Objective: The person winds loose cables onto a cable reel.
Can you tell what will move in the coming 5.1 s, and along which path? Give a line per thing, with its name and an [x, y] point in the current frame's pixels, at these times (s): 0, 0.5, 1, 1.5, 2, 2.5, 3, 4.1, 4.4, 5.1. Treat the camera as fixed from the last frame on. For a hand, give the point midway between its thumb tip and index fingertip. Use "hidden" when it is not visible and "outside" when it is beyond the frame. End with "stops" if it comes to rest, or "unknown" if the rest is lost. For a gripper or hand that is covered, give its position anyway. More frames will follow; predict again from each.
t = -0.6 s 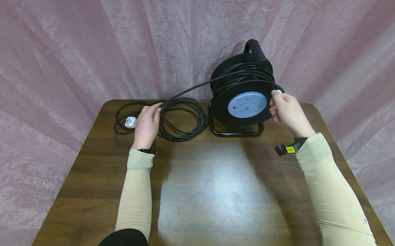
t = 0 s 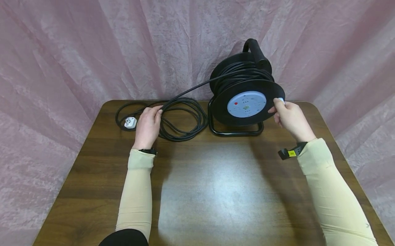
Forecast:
right hand: [270, 106] [270, 111] [268, 116] [263, 120] [260, 122] [255, 126] [247, 130] [235, 132] [233, 132] [227, 131]

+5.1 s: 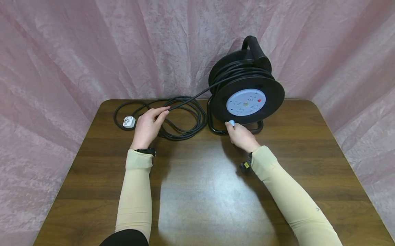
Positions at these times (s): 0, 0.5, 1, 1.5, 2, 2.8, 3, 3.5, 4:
right hand: [227, 130] [221, 126] [218, 125] [215, 123] [213, 121] [212, 117] [212, 116] [211, 114] [212, 110]

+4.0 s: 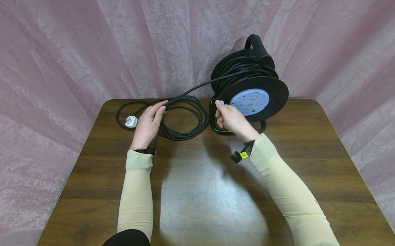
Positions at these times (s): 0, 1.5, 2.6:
left hand: [165, 104] [169, 111] [170, 108]
right hand: [215, 110] [229, 96] [241, 92]

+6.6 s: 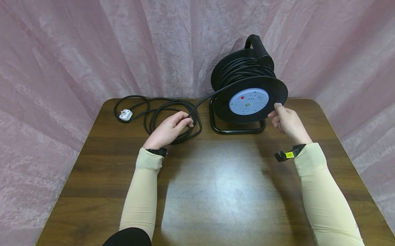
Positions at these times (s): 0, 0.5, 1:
left hand: [190, 121] [190, 120] [183, 113]
right hand: [270, 110] [267, 115] [266, 117]

